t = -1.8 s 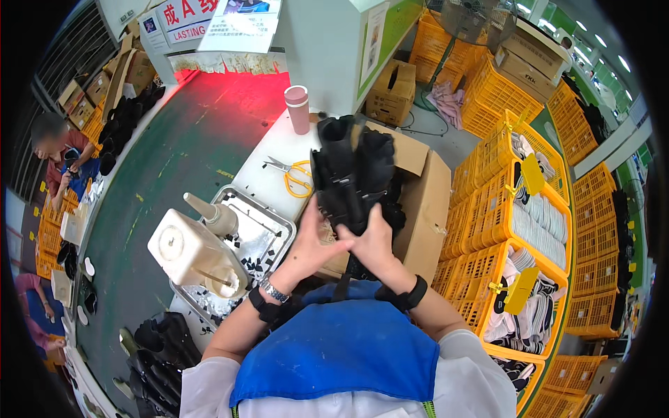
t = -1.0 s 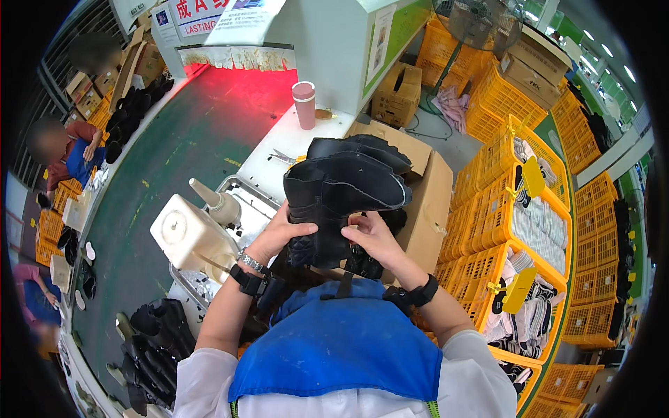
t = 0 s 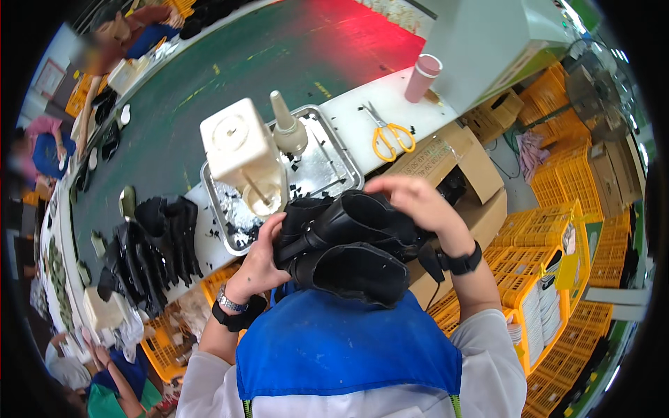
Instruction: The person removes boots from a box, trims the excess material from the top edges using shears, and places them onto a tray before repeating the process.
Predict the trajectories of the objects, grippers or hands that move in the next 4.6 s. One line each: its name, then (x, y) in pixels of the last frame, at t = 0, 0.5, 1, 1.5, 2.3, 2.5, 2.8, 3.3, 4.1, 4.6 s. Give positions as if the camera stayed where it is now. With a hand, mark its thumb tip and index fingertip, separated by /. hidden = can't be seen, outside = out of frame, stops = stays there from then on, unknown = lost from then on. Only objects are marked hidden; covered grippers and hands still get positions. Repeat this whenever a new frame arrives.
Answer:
bunch of black boot uppers: (347, 247) (342, 271) (336, 250) (363, 204) (416, 228) (415, 229) (414, 231) stops
yellow-handled shears: (386, 132) (386, 132) (385, 132) (439, 165) (494, 280) (475, 290) (465, 287) (464, 291) (460, 288) (456, 290)
left hand: (306, 271)/(283, 211) (309, 285)/(317, 246) (302, 279)/(297, 238) (333, 240)/(333, 190) (385, 235)/(403, 199) (385, 236)/(404, 201) (384, 239)/(404, 204) (380, 239)/(402, 206) stops
right hand: (381, 198)/(369, 192) (360, 252)/(344, 228) (395, 148)/(397, 128) (435, 186)/(444, 161) (473, 288)/(485, 267) (459, 295)/(470, 274) (450, 295)/(459, 269) (448, 301)/(450, 282) (444, 298)/(445, 276) (442, 299)/(445, 276)

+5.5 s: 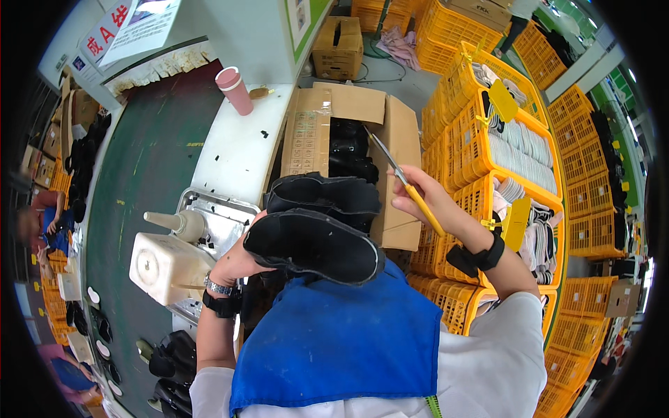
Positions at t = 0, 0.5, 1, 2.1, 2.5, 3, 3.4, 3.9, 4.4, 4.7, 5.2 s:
bunch of black boot uppers: (316, 228) (328, 230) (338, 228) (336, 229) (334, 228) (332, 227) (329, 228) stops
yellow-handled shears: (408, 186) (395, 176) (420, 218) (437, 182) (413, 220) (410, 226) (407, 230) (406, 231) (403, 231) (404, 230) (418, 203)
left hand: (285, 269)/(279, 210) (295, 277)/(297, 234) (303, 269)/(303, 228) (298, 256)/(296, 221) (297, 255)/(295, 220) (296, 251)/(293, 217) (293, 249)/(292, 217) stops
right hand: (391, 208)/(385, 181) (381, 195)/(377, 174) (420, 231)/(402, 206) (426, 198)/(416, 172) (416, 228)/(396, 211) (416, 234)/(395, 216) (408, 243)/(391, 222) (406, 246)/(389, 222) (401, 246)/(383, 218) (403, 245)/(385, 219) (414, 221)/(406, 194)

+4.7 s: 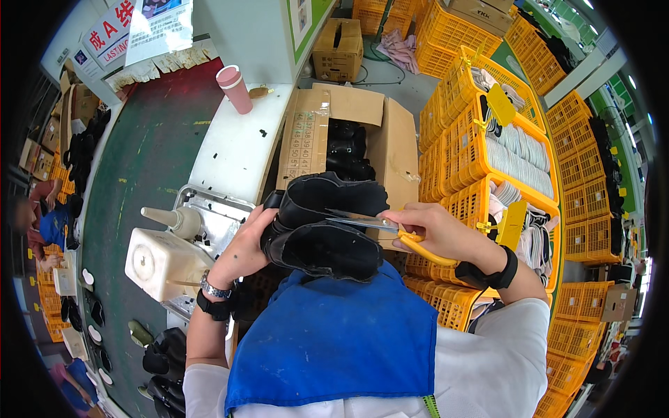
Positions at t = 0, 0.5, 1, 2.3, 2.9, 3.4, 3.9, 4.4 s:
bunch of black boot uppers: (324, 226) (322, 224) (287, 217) (320, 221) (323, 225) (325, 227) stops
yellow-handled shears: (398, 230) (413, 204) (395, 173) (407, 167) (390, 189) (394, 191) stops
left hand: (286, 246)/(285, 213) (286, 246)/(284, 212) (253, 250)/(253, 223) (281, 250)/(277, 232) (286, 253)/(280, 235) (287, 253)/(282, 234) stops
right hand: (397, 244)/(380, 218) (409, 221)/(401, 195) (382, 181)/(376, 167) (402, 189)/(388, 160) (389, 210)/(375, 182) (391, 214)/(378, 190) (387, 214)/(371, 189) (388, 219)/(376, 196)

